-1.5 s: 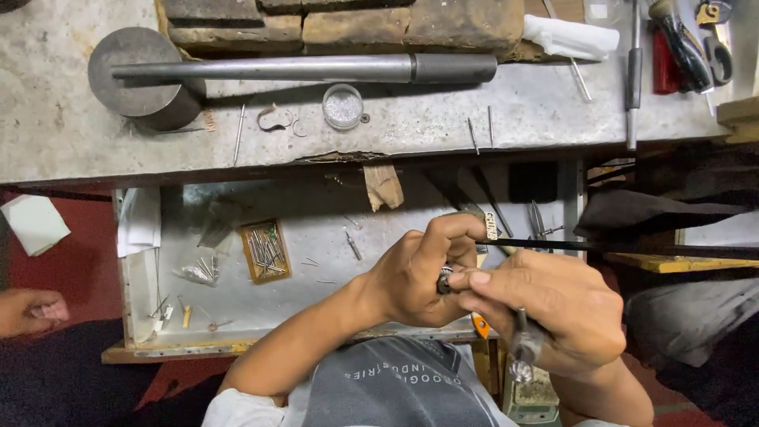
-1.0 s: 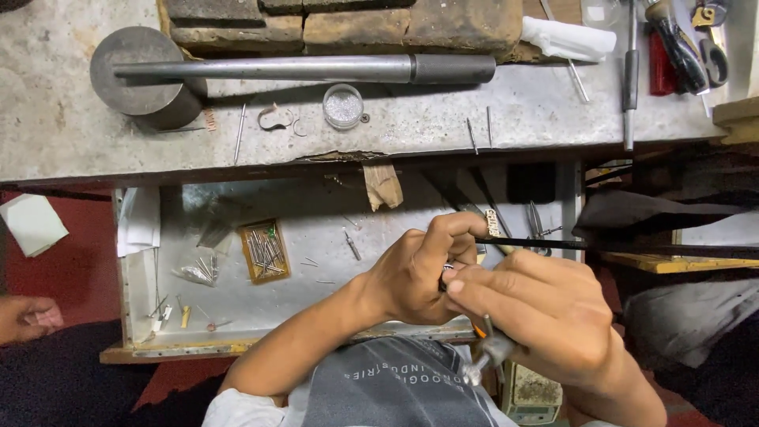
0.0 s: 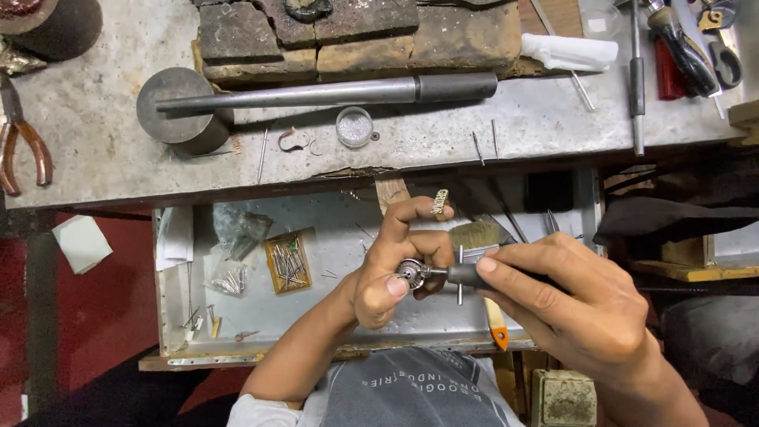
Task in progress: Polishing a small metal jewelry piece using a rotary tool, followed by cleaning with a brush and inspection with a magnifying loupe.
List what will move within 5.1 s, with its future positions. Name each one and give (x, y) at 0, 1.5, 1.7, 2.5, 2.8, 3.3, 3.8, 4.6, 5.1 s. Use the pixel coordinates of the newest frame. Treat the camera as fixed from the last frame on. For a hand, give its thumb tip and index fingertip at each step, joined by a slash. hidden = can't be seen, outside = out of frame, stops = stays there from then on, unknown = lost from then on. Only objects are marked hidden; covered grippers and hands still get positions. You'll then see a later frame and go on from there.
small metal lettered ring: (439, 203) (449, 210) (426, 206) (360, 213) (374, 215) (373, 202) stops
silver rotary tool handpiece: (410, 275) (420, 279) (406, 278) (578, 304) (544, 273) (518, 274) (460, 261) (454, 248) (452, 248)
chuck key with dark handle: (474, 275) (579, 123) (568, 109) (594, 128) (594, 128) (594, 128) (594, 128) hidden hidden
left hand: (407, 280)/(440, 215) (455, 276)/(448, 221) (440, 273)/(430, 219) (370, 229)/(361, 219) (383, 229)/(365, 220) (379, 210)/(372, 191) (382, 209)/(367, 183) (390, 214)/(370, 191) (390, 213)/(371, 193)
right hand: (485, 283)/(481, 263) (578, 134)/(591, 124) (550, 173)/(561, 166) (580, 295)/(566, 274) (529, 272)/(533, 245) (488, 261)/(482, 242) (418, 243)/(440, 232) (422, 232)/(442, 226) (421, 231)/(442, 225)

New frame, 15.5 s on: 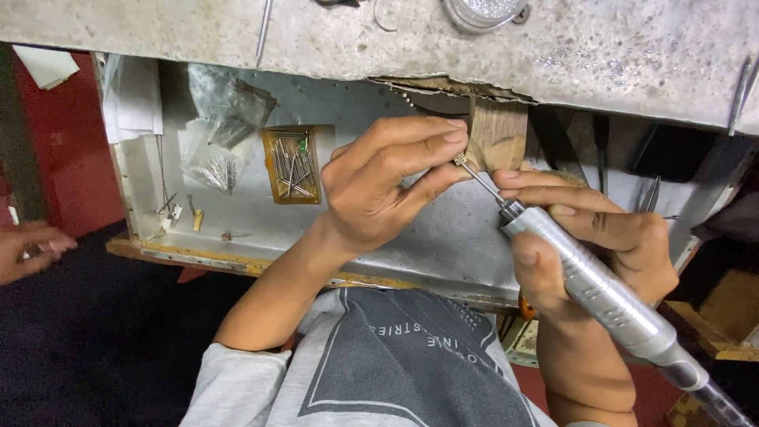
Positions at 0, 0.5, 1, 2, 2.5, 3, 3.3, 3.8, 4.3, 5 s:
small metal lettered ring: (459, 158) (456, 154) (457, 157) (458, 158) (458, 158) (460, 159) (460, 160) (490, 272) (551, 373) (550, 370)
silver rotary tool handpiece: (592, 281) (592, 282) (593, 282) (590, 281) (589, 281) (591, 282) (591, 284) outside hidden hidden
left hand: (469, 172)/(454, 142) (471, 172)/(447, 134) (472, 171)/(449, 136) (470, 169)/(449, 137) (470, 170)/(450, 142) (471, 169)/(451, 141) (471, 168)/(452, 143) (494, 295)/(484, 246) (555, 415)/(553, 338) (553, 404)/(542, 333)
right hand: (521, 238)/(562, 219) (534, 238)/(575, 223) (529, 235)/(569, 225) (535, 237)/(574, 221) (527, 239)/(556, 215) (521, 238)/(532, 224) (522, 240)/(528, 224) (613, 340)/(684, 298) (576, 380)/outside (581, 387)/outside

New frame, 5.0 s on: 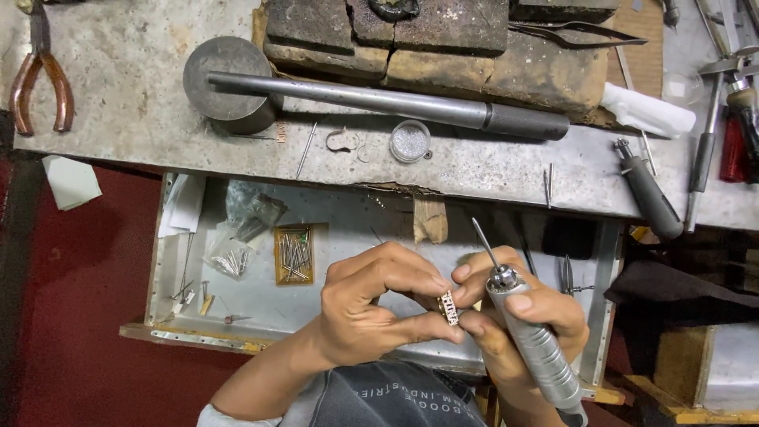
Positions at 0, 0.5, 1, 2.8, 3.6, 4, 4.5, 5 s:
small metal lettered ring: (449, 308) (455, 337) (434, 306) (416, 268) (441, 325) (443, 331) (442, 318) (438, 320)
silver rotary tool handpiece: (537, 346) (576, 350) (546, 327) (511, 246) stops
black folding magnifying loupe: hidden hidden hidden (684, 172) (496, 358) (495, 361) (486, 355) (477, 330)
left hand: (460, 339)/(440, 285) (469, 362)/(445, 317) (446, 332)/(421, 282) (428, 287)/(408, 246) (447, 329)/(435, 299) (448, 338)/(434, 302) (451, 331)/(427, 308) (431, 328)/(413, 290)
right hand: (470, 324)/(513, 307) (503, 322)/(556, 301) (536, 322)/(523, 285) (546, 343)/(633, 268) (544, 403)/(554, 363) (548, 401)/(551, 357) (492, 404)/(548, 367) (449, 385)/(552, 343)

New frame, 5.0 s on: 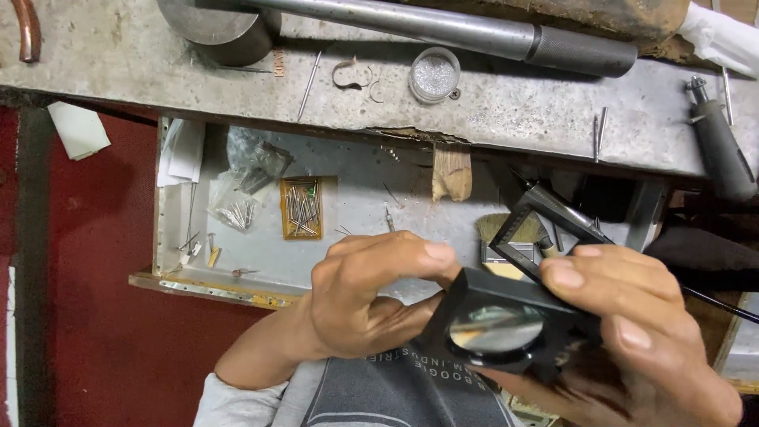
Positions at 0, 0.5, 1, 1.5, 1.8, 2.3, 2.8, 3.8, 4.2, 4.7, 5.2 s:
small metal lettered ring: (470, 291) (464, 294) (490, 323) (480, 301) (477, 297) (491, 287) (478, 269) stops
black folding magnifying loupe: (516, 305) (579, 363) (646, 359) (547, 339) (541, 336) (541, 330) (541, 334) (533, 320) stops
left hand: (459, 299)/(442, 256) (480, 308)/(441, 235) (508, 344)/(482, 272) (483, 306)/(460, 247) (478, 312)/(454, 236) (476, 287)/(477, 270) (480, 311)/(499, 284) (491, 307)/(458, 233) (485, 298)/(454, 226) (480, 298)/(452, 227) (478, 295)/(451, 226)
right hand: (476, 361)/(624, 330) (657, 386)/(632, 322) (750, 341)/(683, 339) (612, 403)/(606, 305) (660, 393)/(604, 313) (686, 393)/(636, 343) (681, 373)/(593, 307) (672, 394)/(647, 346) (663, 425)/(651, 364) stops

